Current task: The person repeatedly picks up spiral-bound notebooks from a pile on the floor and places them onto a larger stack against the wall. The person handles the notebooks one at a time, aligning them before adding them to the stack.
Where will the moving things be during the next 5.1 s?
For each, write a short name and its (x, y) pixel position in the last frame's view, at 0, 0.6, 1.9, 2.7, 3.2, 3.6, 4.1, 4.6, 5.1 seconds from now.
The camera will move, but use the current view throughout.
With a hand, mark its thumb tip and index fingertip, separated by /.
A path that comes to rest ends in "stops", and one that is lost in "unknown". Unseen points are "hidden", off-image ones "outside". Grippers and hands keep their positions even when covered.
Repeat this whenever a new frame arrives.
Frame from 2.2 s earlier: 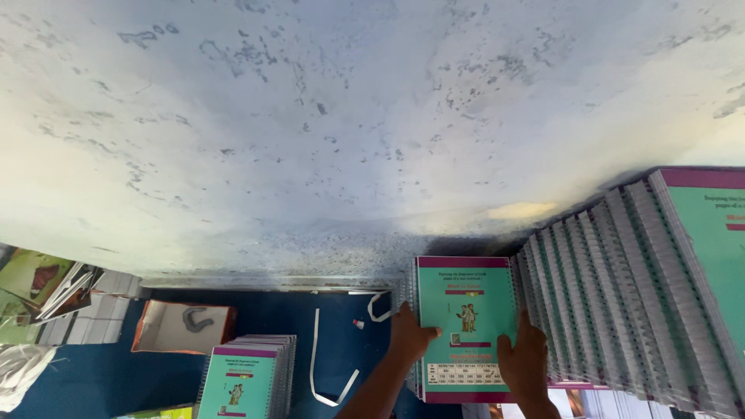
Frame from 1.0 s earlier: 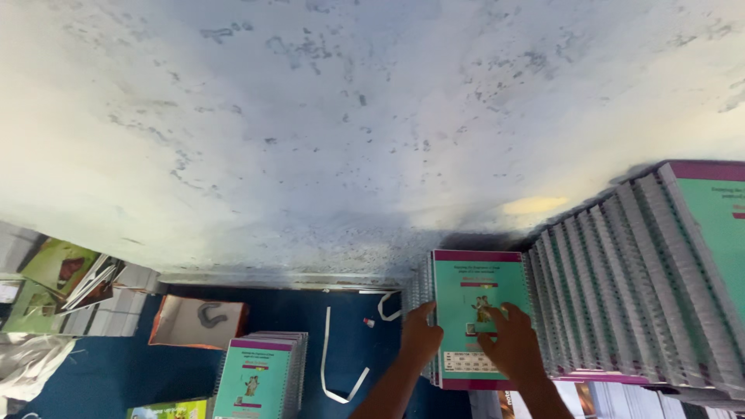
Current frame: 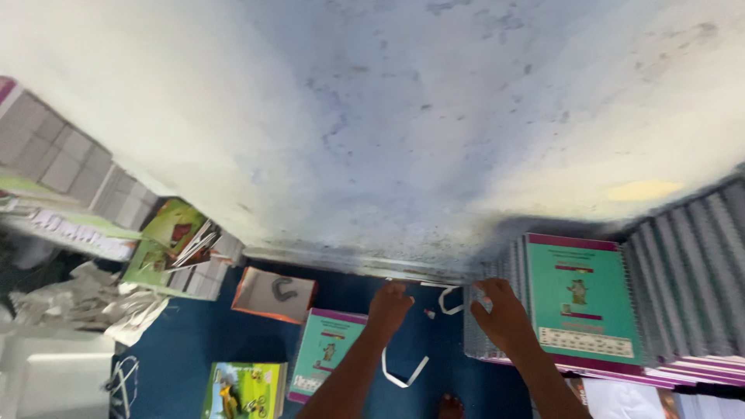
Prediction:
teal and purple spiral notebooks: (327, 354) (327, 354) (327, 354) (325, 374) (326, 372) (326, 349) (334, 325) (363, 312) (449, 307)
left hand: (412, 299)/(404, 290) (327, 315)/(321, 305) (299, 367)/(291, 360) (304, 369)/(287, 360) (306, 370)/(294, 353) (303, 351)/(296, 333) (304, 327)/(299, 306) (329, 309)/(325, 290) (418, 296)/(407, 279)
right hand: (474, 304)/(476, 284) (402, 329)/(405, 312) (336, 366)/(339, 347) (347, 373)/(356, 370) (348, 373)/(353, 374) (353, 352)/(365, 341) (366, 327)/(362, 323) (393, 317)/(395, 307) (488, 313)/(492, 298)

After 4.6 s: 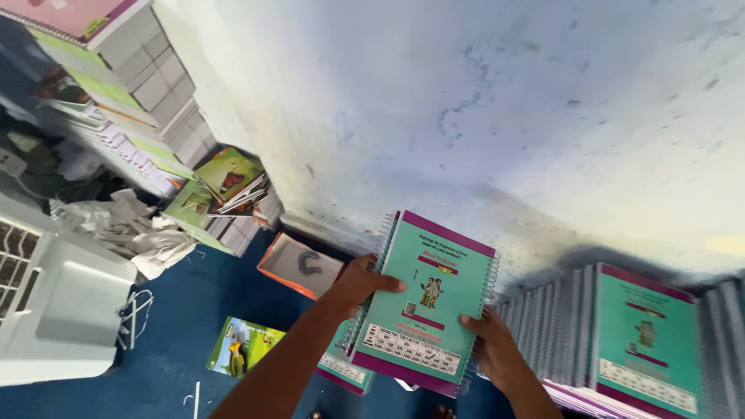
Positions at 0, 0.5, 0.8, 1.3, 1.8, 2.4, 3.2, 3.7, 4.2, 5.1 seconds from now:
teal and purple spiral notebooks: (428, 300) (523, 323) (597, 359) (661, 387) (665, 389) (666, 390) (664, 391) (665, 390) (665, 388) (679, 399)
left hand: (401, 286)/(394, 266) (502, 302)/(486, 281) (579, 331)/(555, 306) (641, 361)/(595, 324) (639, 366)/(602, 336) (643, 367)/(601, 338) (631, 363)/(594, 333) (628, 361)/(591, 333) (622, 358)/(577, 319) (633, 365)/(632, 325)
right hand: (463, 315)/(460, 305) (579, 344)/(574, 329) (663, 385)/(652, 369) (737, 418)/(725, 400) (735, 411)/(731, 395) (724, 411)/outside (709, 403)/outside (712, 402)/outside (679, 399)/(698, 378) (671, 398)/(696, 380)

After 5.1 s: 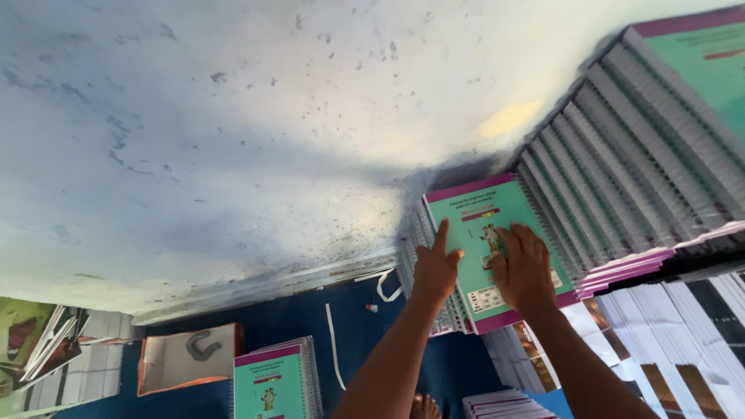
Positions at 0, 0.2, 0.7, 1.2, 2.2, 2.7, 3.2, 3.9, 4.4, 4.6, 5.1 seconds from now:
left hand: (461, 251)/(443, 220) (460, 252)/(443, 220) (464, 252)/(446, 222) (471, 257)/(457, 230) (465, 253)/(453, 228) (463, 252)/(451, 226) (463, 257)/(455, 231) (462, 254)/(451, 229) (460, 255)/(448, 228) (466, 254)/(442, 225) (481, 258)/(445, 233)
right hand: (497, 256)/(503, 228) (496, 257)/(501, 229) (500, 258)/(505, 231) (514, 261)/(518, 237) (507, 263)/(511, 246) (505, 260)/(512, 242) (506, 261)/(513, 242) (504, 259)/(511, 238) (543, 257)/(544, 244) (582, 276)/(586, 269) (593, 280)/(583, 274)

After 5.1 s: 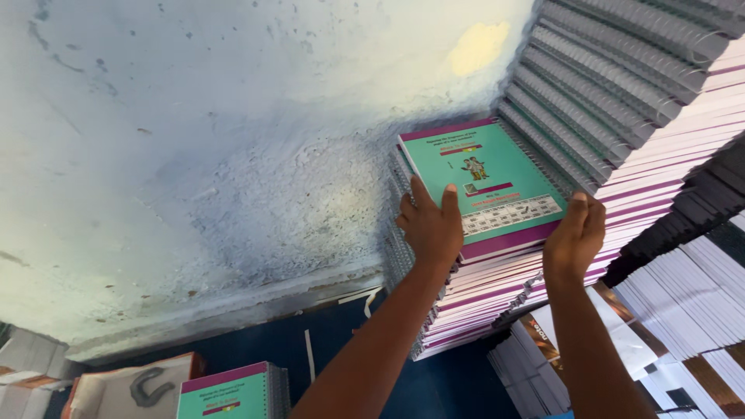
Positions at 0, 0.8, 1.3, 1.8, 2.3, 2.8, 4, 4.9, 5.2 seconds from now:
teal and purple spiral notebooks: (223, 399) (223, 399) (223, 399) (223, 399) (223, 399) outside outside (350, 206) (437, 166)
left hand: (454, 191)/(414, 178) (416, 206)/(390, 194) (241, 312)/(239, 310) outside outside outside (180, 411)/(179, 382) (289, 213)/(309, 213) (380, 170)/(384, 174)
right hand: (581, 198)/(569, 200) (520, 203)/(538, 185) (316, 309)/(305, 295) (279, 414)/(287, 395) outside outside (283, 378)/(281, 391) (406, 188)/(410, 202) (489, 149)/(491, 170)

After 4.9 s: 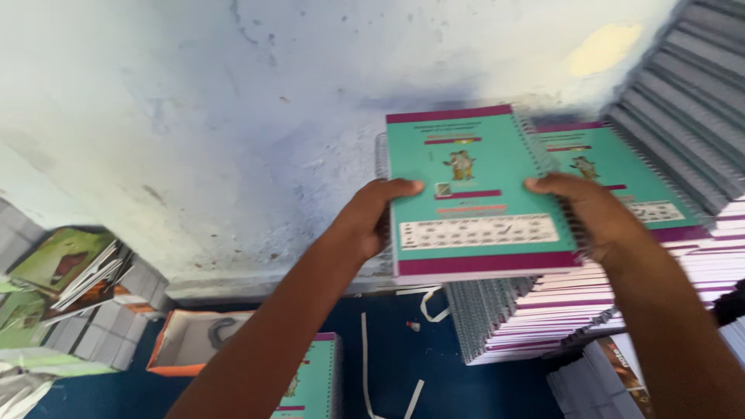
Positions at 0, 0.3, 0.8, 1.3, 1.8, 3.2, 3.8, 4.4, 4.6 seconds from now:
teal and purple spiral notebooks: (469, 190) (557, 168) (599, 166) (608, 172) (606, 178) (601, 179) (603, 180) (599, 173) (599, 173)
left hand: (415, 185)/(426, 190) (506, 161)/(502, 167) (562, 163)/(545, 171) (555, 166)/(540, 176) (557, 177)/(542, 181) (562, 179)/(529, 162) (566, 186)/(517, 169) (584, 198)/(529, 167) (585, 199)/(531, 167)
right hand: (529, 183)/(524, 198) (628, 158)/(619, 181) (668, 150)/(688, 142) (679, 159)/(692, 154) (671, 165)/(669, 170) (629, 166)/(633, 154) (634, 169)/(638, 155) (632, 164)/(643, 148) (633, 165)/(645, 148)

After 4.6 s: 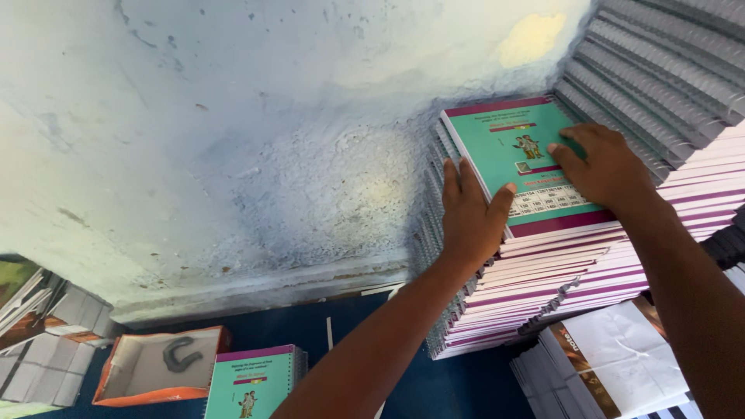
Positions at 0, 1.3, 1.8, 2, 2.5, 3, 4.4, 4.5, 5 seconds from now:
teal and purple spiral notebooks: (248, 398) (248, 398) (248, 398) (248, 398) (248, 398) (219, 415) (226, 417) (230, 417) (213, 373)
left hand: (511, 190)/(461, 161) (441, 209)/(421, 176) (285, 295)/(274, 283) (248, 322)/(245, 316) (216, 387)/(210, 385) outside outside outside (237, 380)/(237, 364)
right hand: (554, 152)/(565, 133) (562, 143)/(580, 123) (350, 242)/(348, 235) (314, 299)/(314, 297) (295, 384)/(297, 368) outside/(298, 398) (306, 412)/(306, 418) (309, 415)/(313, 409) (312, 366)/(316, 350)

